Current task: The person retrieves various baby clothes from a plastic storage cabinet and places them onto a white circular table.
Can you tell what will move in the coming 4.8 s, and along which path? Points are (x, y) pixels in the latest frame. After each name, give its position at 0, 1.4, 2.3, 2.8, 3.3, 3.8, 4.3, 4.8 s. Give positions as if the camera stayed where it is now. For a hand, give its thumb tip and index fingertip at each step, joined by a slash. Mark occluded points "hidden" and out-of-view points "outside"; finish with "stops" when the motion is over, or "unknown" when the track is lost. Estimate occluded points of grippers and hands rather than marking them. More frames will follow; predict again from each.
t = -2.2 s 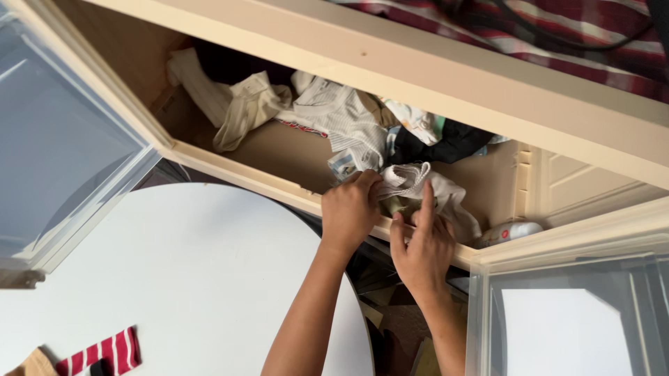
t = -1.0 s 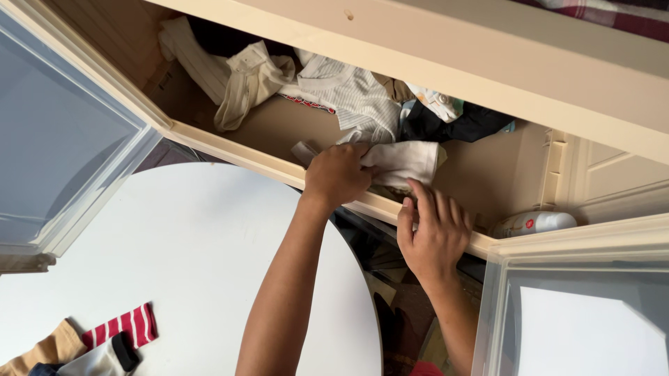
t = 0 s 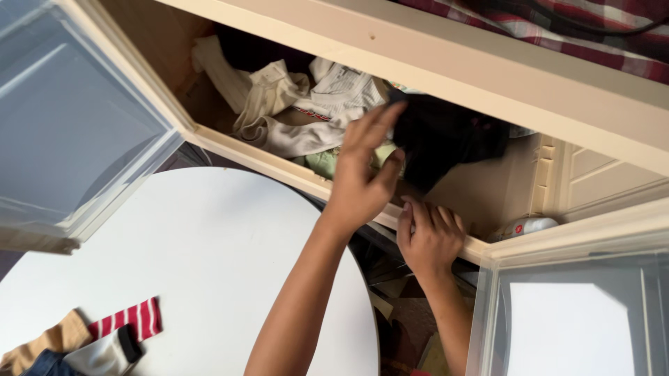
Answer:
black shorts: (444, 136) outside outside outside outside outside outside hidden
pale yellow-green baby garment: (334, 161) (334, 161) (334, 161) (334, 161) (334, 161) (334, 161) (334, 161) (368, 162)
left hand: (397, 159)/(399, 106) outside/(249, 362) outside outside outside (122, 350)/(90, 336) (337, 169)/(340, 143) (337, 161)/(337, 138)
right hand: (410, 203)/(409, 198) (257, 367)/(253, 354) outside/(57, 366) outside outside (336, 256)/(320, 262) (371, 197)/(373, 192) (371, 199)/(376, 193)

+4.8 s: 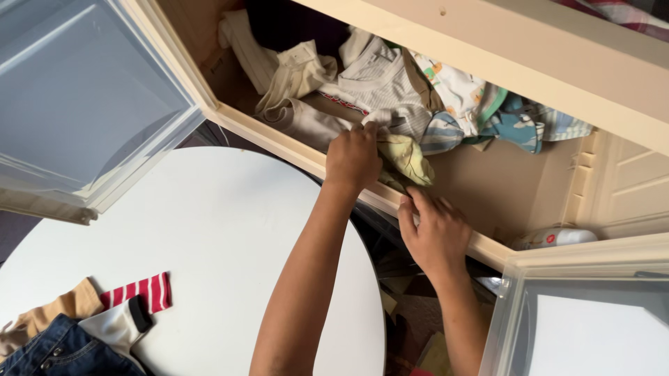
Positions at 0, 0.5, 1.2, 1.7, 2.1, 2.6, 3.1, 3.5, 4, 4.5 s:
white animal-print garment with green trim: (460, 94) (460, 94) (460, 94) (460, 94) (460, 94) (460, 102) (310, 48) (311, 62) stops
pale yellow-green baby garment: (402, 159) (410, 156) (408, 173) (409, 177) (416, 182) (428, 175) stops
left hand: (369, 155)/(370, 132) (372, 167)/(388, 146) (379, 169)/(389, 151) (389, 170)/(388, 164) (400, 158)/(388, 159) (442, 130)/(443, 103) (312, 83)/(290, 39) (424, 137)/(430, 117) (415, 150)/(419, 133) (415, 151)/(420, 134)
right hand: (406, 197)/(411, 191) (401, 197)/(436, 156) (396, 196)/(410, 180) (397, 197)/(411, 178) (400, 197)/(415, 191) (397, 198)/(413, 191) (401, 192)/(414, 187) (403, 193)/(418, 182) (401, 196)/(416, 187) (401, 196)/(416, 191)

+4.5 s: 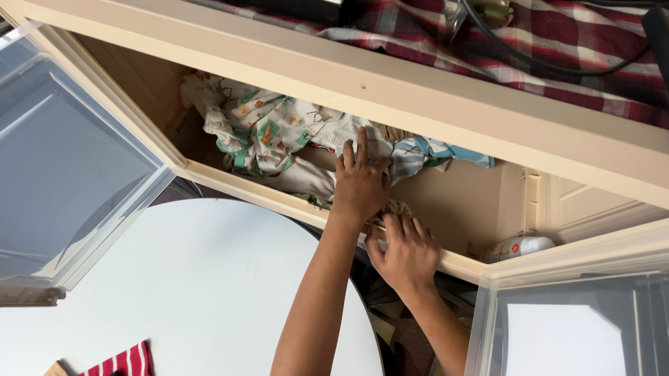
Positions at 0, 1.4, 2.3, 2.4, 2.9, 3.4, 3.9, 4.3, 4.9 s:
khaki shorts: (395, 134) (395, 134) hidden hidden hidden hidden (411, 154) (402, 169) (403, 170)
left hand: (385, 178)/(387, 161) (381, 175)/(386, 161) (386, 173)/(388, 152) (386, 171)/(387, 150) (383, 167)/(378, 135) (386, 163)/(387, 143) (385, 168)/(388, 146) (379, 201)/(375, 183) (383, 203)/(374, 187)
right hand: (375, 227)/(388, 220) (379, 242)/(382, 222) (372, 247)/(381, 231) (371, 246)/(381, 230) (369, 245)/(380, 230) (370, 244)/(381, 230) (371, 232)/(386, 227) (369, 236)/(382, 230) (370, 238)/(384, 233)

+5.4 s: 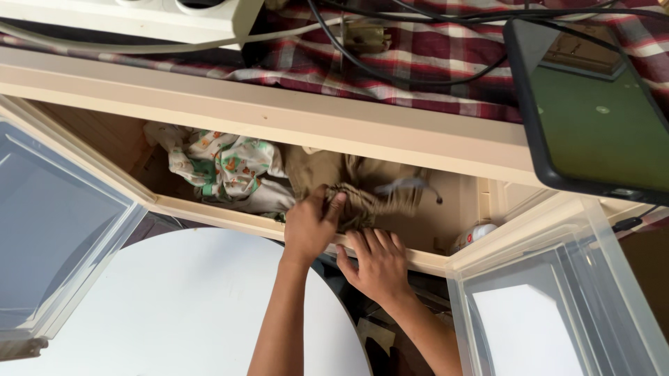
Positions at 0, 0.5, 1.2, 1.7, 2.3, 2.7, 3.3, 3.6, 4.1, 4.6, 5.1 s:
khaki shorts: (355, 186) (335, 191) outside outside outside outside stops
pale yellow-green baby garment: (350, 220) (350, 220) (350, 220) (350, 220) (350, 220) (350, 220) (350, 220) (355, 212) (374, 224) (378, 229) (378, 229)
left hand: (344, 193)/(328, 186) (289, 214)/(290, 196) outside outside outside outside (327, 225)/(318, 199) (325, 214)/(323, 200) (366, 225)/(372, 211) (374, 177)/(367, 174) (345, 154)/(329, 128)
right hand: (341, 246)/(353, 236) (341, 243)/(354, 229) (312, 358)/(295, 346) outside outside (296, 362)/(289, 355) (371, 264)/(363, 254) (363, 242)/(369, 229) (365, 237)/(385, 197) (361, 231)/(372, 214) (359, 232)/(373, 210)

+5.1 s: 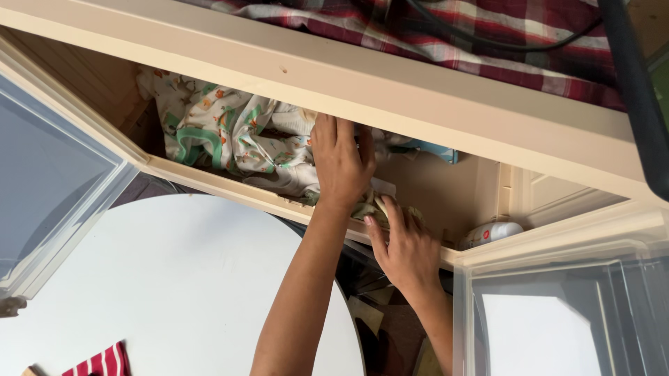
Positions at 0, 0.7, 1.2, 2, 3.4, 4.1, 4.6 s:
blue patterned baby shirt: (431, 148) (431, 148) (431, 148) (306, 196) (271, 303) outside outside
blue and white striped baby garment: (378, 144) (377, 156) (315, 156) stops
left hand: (363, 130)/(349, 99) (384, 167)/(364, 169) (396, 167)/(394, 152) (279, 194)/(277, 167) (219, 299)/(228, 288) outside outside
right hand: (368, 216)/(385, 194) (370, 219)/(385, 204) (372, 219)/(385, 210) (371, 235)/(380, 208) (270, 349)/(274, 295) outside outside

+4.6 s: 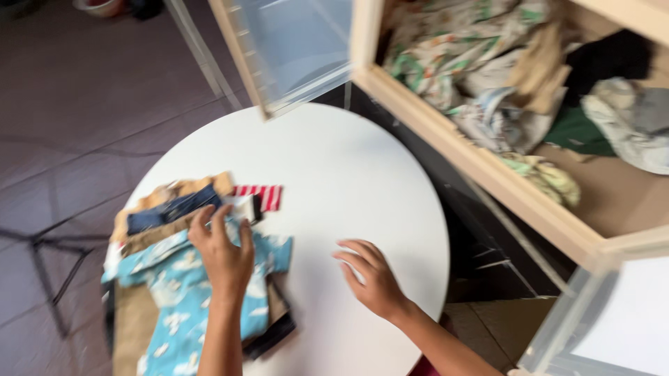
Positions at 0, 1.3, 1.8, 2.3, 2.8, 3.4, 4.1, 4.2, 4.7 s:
white finely striped baby top: (517, 110) (517, 110) (519, 112) (545, 135) (542, 129) (534, 133) (541, 130) (547, 126) (505, 80)
pale yellow-green baby garment: (544, 178) (544, 178) (530, 165) (550, 177) (561, 154) (549, 167) (546, 170) (549, 167) (537, 161)
left hand: (245, 223)/(229, 208) (518, 148)/(511, 146) (520, 128)/(517, 123) (557, 145)/(559, 119) (545, 139)/(533, 136) (533, 137)/(518, 133) (538, 129)/(530, 126) (553, 117)/(546, 116) (487, 33)/(489, 42)
right hand: (343, 267)/(336, 256) (547, 168)/(552, 169) (542, 175)/(554, 174) (556, 182)/(552, 179) (570, 157)/(600, 141) (557, 179)/(578, 168) (555, 180)/(554, 171) (558, 177)/(561, 165) (556, 175)/(556, 171)

